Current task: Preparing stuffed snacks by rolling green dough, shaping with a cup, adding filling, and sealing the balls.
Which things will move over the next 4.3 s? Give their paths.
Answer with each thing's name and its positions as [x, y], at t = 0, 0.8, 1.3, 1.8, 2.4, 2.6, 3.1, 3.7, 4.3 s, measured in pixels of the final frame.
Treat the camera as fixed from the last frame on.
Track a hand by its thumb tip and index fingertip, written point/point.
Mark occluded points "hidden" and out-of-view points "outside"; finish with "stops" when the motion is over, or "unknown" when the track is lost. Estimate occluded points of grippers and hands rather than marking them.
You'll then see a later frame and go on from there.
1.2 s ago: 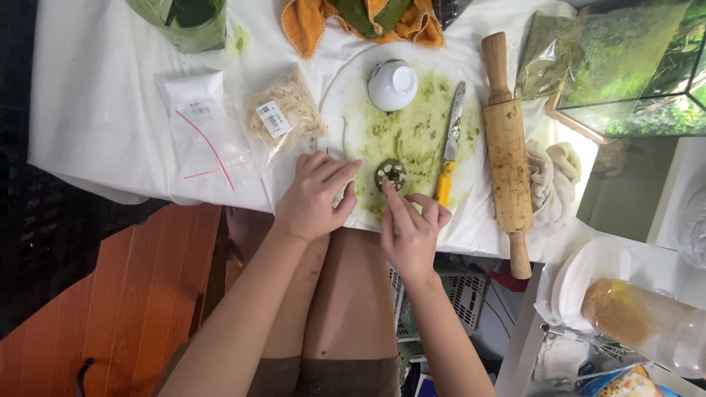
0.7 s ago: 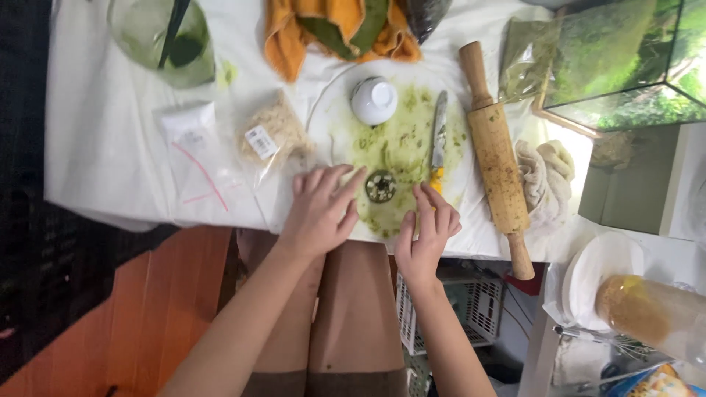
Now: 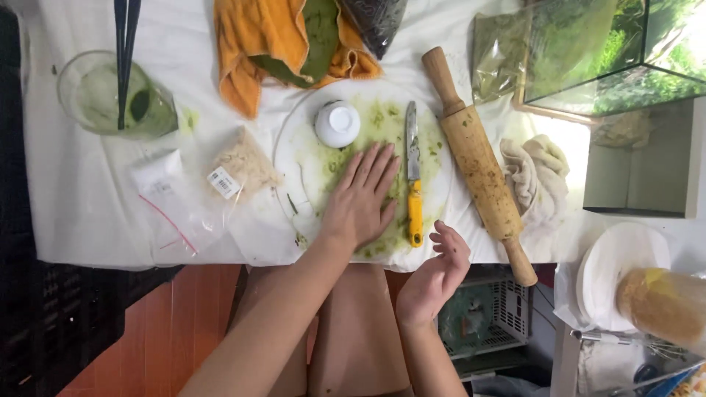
yellow-handled knife: [414, 174] [414, 174] [414, 174] [414, 174] [414, 174] [414, 174] [387, 205] [385, 236] [376, 252]
left hand: [396, 198]/[395, 151] [364, 152]/[393, 127] [399, 185]/[401, 138] [305, 175]/[379, 145] [235, 309]/[247, 248] [255, 298]/[245, 244] [333, 306]/[328, 257] [339, 292]/[331, 249] [330, 294]/[332, 248]
right hand: [438, 268]/[447, 234] [437, 270]/[432, 234] [439, 282]/[434, 242] [433, 324]/[433, 281] [395, 265]/[428, 240] [399, 223]/[431, 198] [393, 265]/[405, 237] [386, 297]/[397, 264] [373, 309]/[387, 276]

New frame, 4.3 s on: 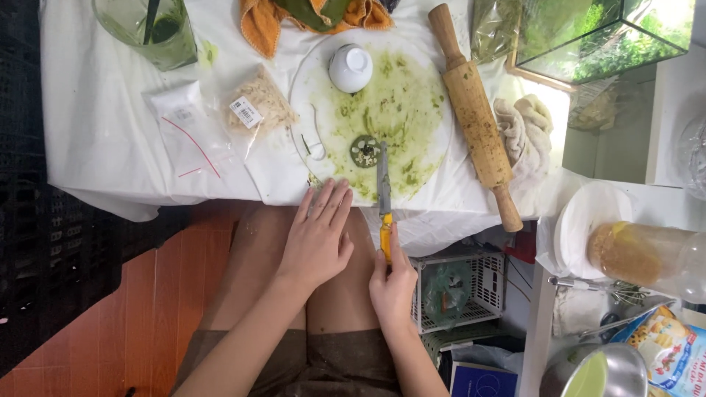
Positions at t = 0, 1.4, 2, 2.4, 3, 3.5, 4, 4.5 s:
yellow-handled knife: [384, 203] [376, 197] [362, 195] [355, 206] [356, 250] [413, 167] [408, 155] [408, 155]
green dough disc with toppings: [365, 151] [365, 151] [361, 150] [349, 161] [342, 165] [361, 185] [371, 231] [373, 247]
left hand: [343, 235]/[346, 190] [341, 234]/[345, 190] [342, 222]/[341, 178] [312, 181]/[336, 179] [306, 162]/[343, 162] [328, 174]/[358, 176] [349, 211]/[375, 224] [360, 234]/[350, 232]
right hand: [383, 252]/[396, 220] [382, 245]/[389, 212] [370, 242]/[377, 211] [364, 258]/[372, 227] [379, 303]/[380, 271] [419, 213]/[430, 184] [425, 217]/[361, 210] [414, 240]/[366, 233]

